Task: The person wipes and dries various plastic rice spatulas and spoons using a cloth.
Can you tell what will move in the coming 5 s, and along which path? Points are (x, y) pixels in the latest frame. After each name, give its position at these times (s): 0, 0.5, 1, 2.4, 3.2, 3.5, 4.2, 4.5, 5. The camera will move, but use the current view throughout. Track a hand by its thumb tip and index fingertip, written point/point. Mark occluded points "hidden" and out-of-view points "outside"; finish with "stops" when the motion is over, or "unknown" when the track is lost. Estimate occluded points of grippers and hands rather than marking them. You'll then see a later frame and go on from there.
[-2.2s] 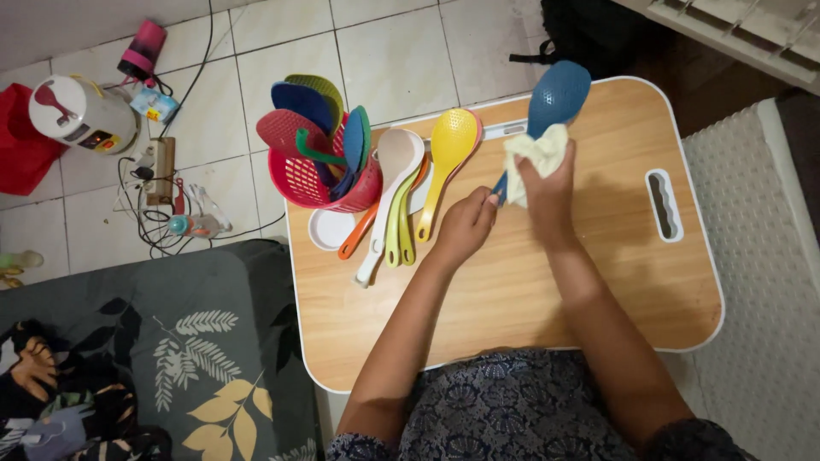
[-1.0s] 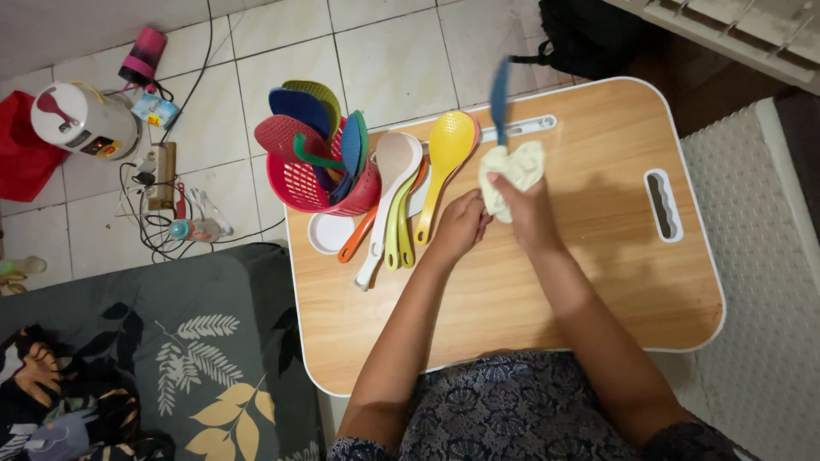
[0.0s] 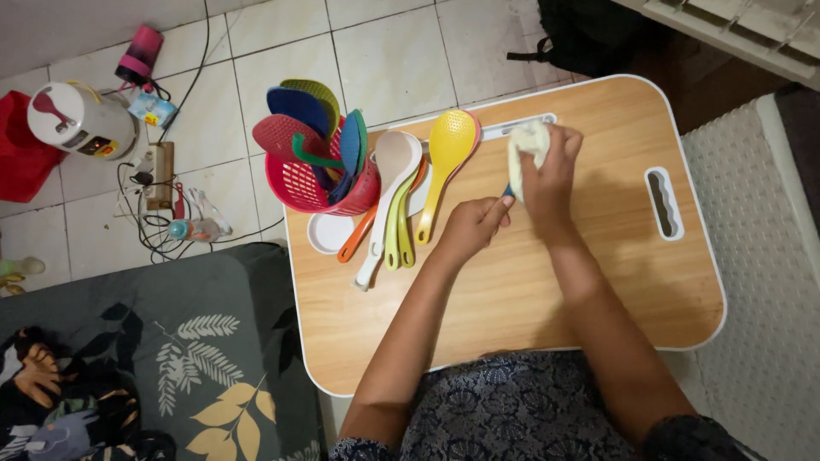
blue plastic rice spatula: (523, 173) (507, 172) (508, 174) (510, 169) (513, 169) (504, 171) (514, 169) (524, 171) (496, 155)
pale yellow cloth: (527, 151) (515, 149) (519, 155) (501, 172) (507, 151) (493, 150) (510, 145) (544, 130) (503, 177)
left hand: (508, 198)/(502, 225) (499, 191)/(503, 194) (495, 190)/(502, 201) (497, 206)/(494, 178) (499, 198)/(506, 190) (496, 196)/(498, 188) (501, 196)/(503, 197) (501, 199)/(504, 197) (487, 204)/(496, 198)
right hand: (524, 153)/(542, 126) (524, 145)/(528, 122) (522, 151)/(526, 129) (493, 181)/(508, 152) (515, 159)/(513, 133) (500, 161)/(495, 136) (516, 139)/(519, 117) (546, 112)/(552, 98) (524, 157)/(518, 141)

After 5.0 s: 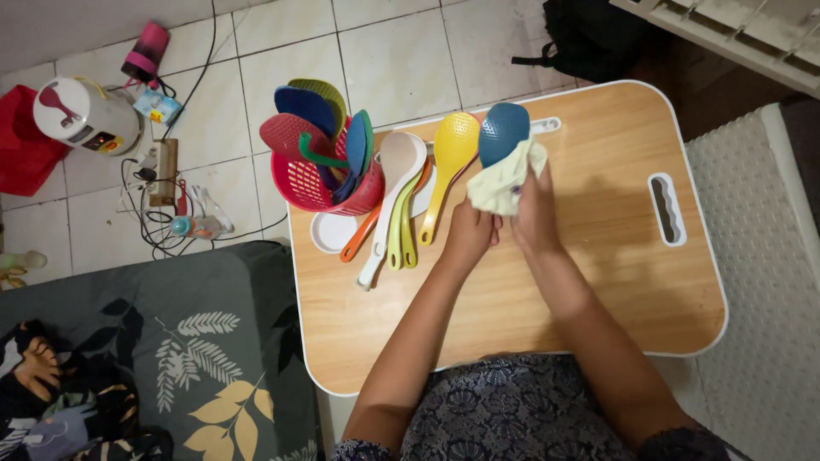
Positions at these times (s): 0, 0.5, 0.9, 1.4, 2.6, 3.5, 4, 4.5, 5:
blue plastic rice spatula: (498, 156) (533, 133) (500, 136) (504, 131) (504, 135) (505, 155) (501, 164) (521, 161) (515, 169)
pale yellow cloth: (505, 178) (530, 156) (500, 176) (500, 176) (496, 168) (513, 151) (500, 143) (539, 135) (533, 129)
left hand: (489, 204)/(498, 198) (505, 204)/(504, 219) (498, 206)/(502, 202) (497, 208)/(504, 207) (493, 202)/(495, 221) (503, 196)/(498, 200) (492, 196)/(502, 195) (501, 200)/(512, 198) (507, 205)/(505, 213)
right hand: (526, 158)/(521, 142) (540, 146)/(547, 128) (513, 162)/(513, 142) (508, 166)/(511, 145) (497, 169)/(522, 135) (523, 142)/(537, 116) (491, 158)/(514, 123) (523, 132)/(542, 116) (523, 125)/(542, 110)

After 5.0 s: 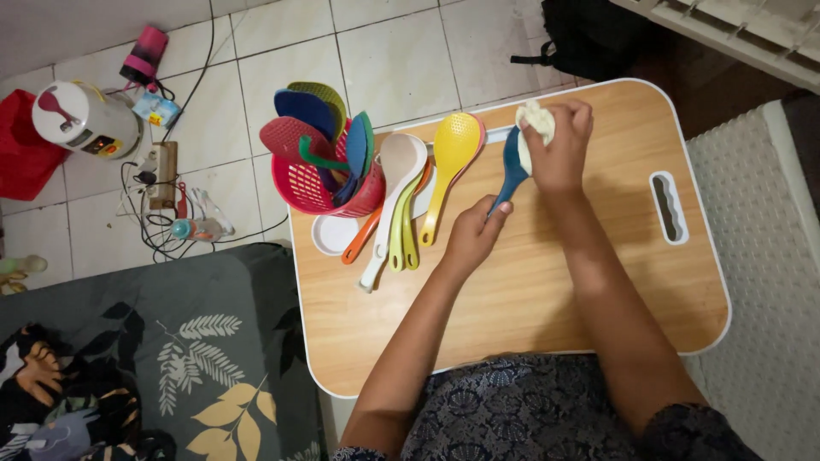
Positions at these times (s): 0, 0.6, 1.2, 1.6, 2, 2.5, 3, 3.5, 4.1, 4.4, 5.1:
blue plastic rice spatula: (515, 169) (504, 176) (510, 169) (488, 156) (491, 150) (516, 135) (499, 140) (506, 142) (514, 156) (510, 156) (517, 155)
pale yellow cloth: (533, 129) (496, 153) (545, 128) (511, 166) (503, 169) (513, 171) (497, 178) (505, 168) (534, 109) (497, 136) (531, 108)
left hand: (507, 205)/(505, 213) (503, 203)/(501, 213) (507, 207)/(504, 214) (488, 195)/(496, 208) (487, 194)/(496, 208) (485, 196)/(495, 210) (475, 194)/(492, 207) (488, 195)/(496, 216) (505, 205)/(506, 209) stops
right hand: (522, 125)/(542, 110) (493, 157)/(501, 135) (552, 115)/(560, 106) (510, 170)/(518, 146) (501, 177)/(494, 164) (507, 180)/(507, 160) (494, 186)/(491, 168) (501, 177)/(510, 154) (550, 119)/(563, 79) (485, 149)/(495, 121) (531, 103)/(542, 86)

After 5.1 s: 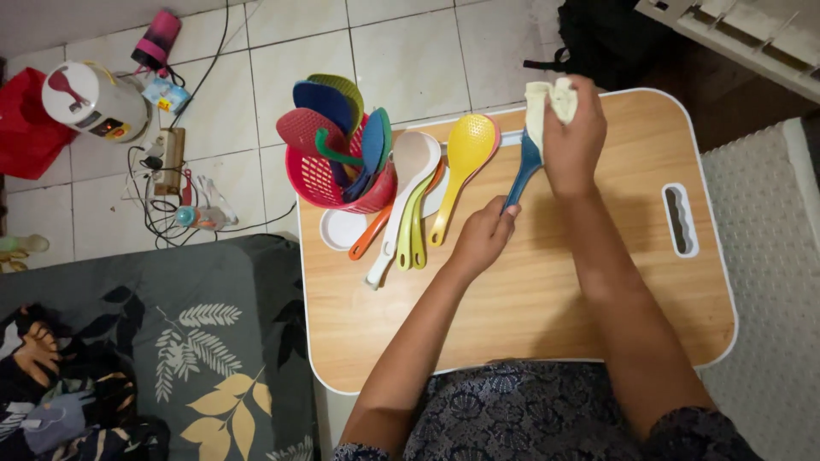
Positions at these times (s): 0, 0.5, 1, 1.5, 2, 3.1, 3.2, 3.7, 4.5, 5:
blue plastic rice spatula: (530, 156) (526, 158) (527, 150) (518, 144) (499, 133) (502, 135) (516, 132) (524, 127) (513, 142) (528, 151)
pale yellow cloth: (547, 109) (543, 112) (548, 99) (528, 168) (509, 184) (511, 187) (522, 172) (521, 177) (516, 182) (511, 177)
left hand: (515, 207)/(515, 211) (514, 204)/(516, 211) (513, 204)/(515, 210) (507, 202)/(508, 206) (495, 198)/(507, 203) (493, 202)/(504, 211) (499, 202)/(506, 217) (504, 205)/(503, 192) stops
right hand: (547, 104)/(559, 87) (543, 111)/(556, 91) (549, 91)/(566, 77) (522, 162)/(510, 157) (503, 184)/(499, 170) (502, 186)/(496, 170) (513, 169)/(509, 153) (509, 175)/(509, 158) (506, 173)/(505, 165) (509, 173)/(527, 155)

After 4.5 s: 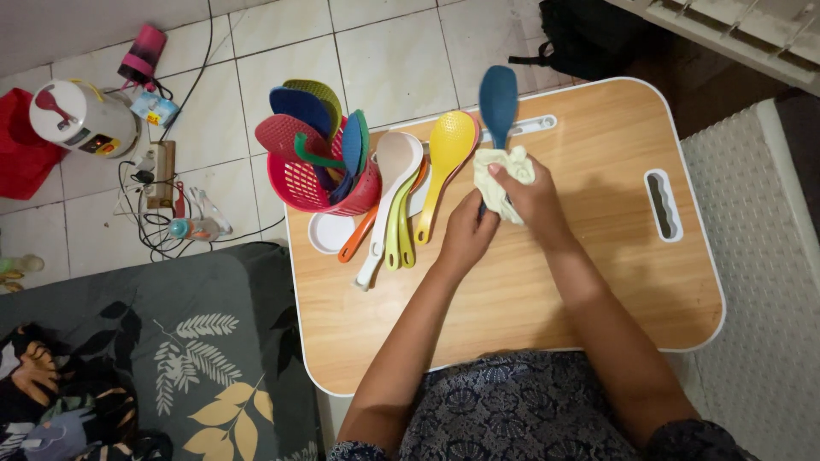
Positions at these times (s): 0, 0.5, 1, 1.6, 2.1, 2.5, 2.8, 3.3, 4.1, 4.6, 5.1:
blue plastic rice spatula: (498, 138) (513, 146) (512, 157) (519, 176) (519, 174) (519, 175) (514, 180) (512, 179) (508, 170) (500, 159) (519, 157)
pale yellow cloth: (502, 178) (497, 173) (500, 184) (517, 145) (531, 131) (535, 132) (509, 155) (505, 163) (518, 154) (506, 189) (519, 177)
left hand: (494, 208)/(492, 198) (494, 202)/(490, 193) (496, 209)/(496, 204) (502, 211)/(503, 218) (508, 202)/(503, 210) (507, 202)/(503, 205) (506, 201)/(503, 207) (506, 202)/(506, 208) (500, 196)/(505, 198) (479, 186)/(491, 199) (499, 199)/(500, 179)
right hand: (492, 169)/(491, 161) (495, 169)/(512, 150) (500, 185)/(506, 162) (498, 155)/(527, 130) (530, 137)/(543, 115) (535, 140)/(544, 120) (511, 162)/(512, 142) (510, 166)/(510, 152) (519, 161)/(527, 145) (495, 177)/(510, 171) (508, 165)/(525, 157)

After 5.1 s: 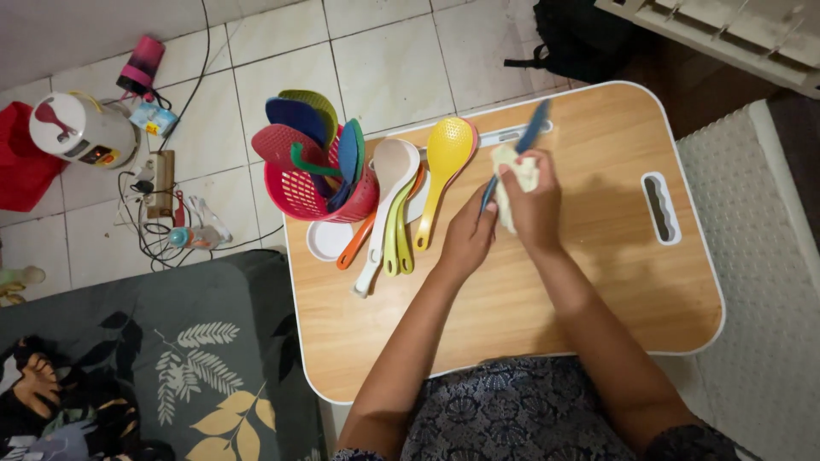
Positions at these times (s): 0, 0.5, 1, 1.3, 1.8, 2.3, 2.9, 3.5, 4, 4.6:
blue plastic rice spatula: (514, 159) (503, 152) (493, 151) (504, 148) (513, 157) (514, 165) (511, 153) (501, 144) (508, 146) (504, 131)
pale yellow cloth: (514, 179) (486, 182) (481, 197) (482, 181) (505, 137) (495, 141) (542, 126) (503, 172) (509, 178) (506, 166)
left hand: (494, 202)/(495, 181) (471, 190)/(489, 211) (460, 187)/(484, 198) (476, 191)/(488, 196) (493, 202)/(499, 193) (493, 204)/(496, 192) (490, 200)/(494, 187) (485, 197)/(494, 187) (491, 203)/(495, 196) (488, 205)/(494, 211)
right hand: (503, 167)/(520, 159) (483, 186)/(489, 176) (477, 202)/(477, 188) (488, 187)/(486, 173) (506, 151)/(508, 135) (497, 140)/(496, 129) (552, 111)/(565, 100) (498, 164)/(497, 156) (502, 172)/(497, 163) (501, 163)/(495, 161)

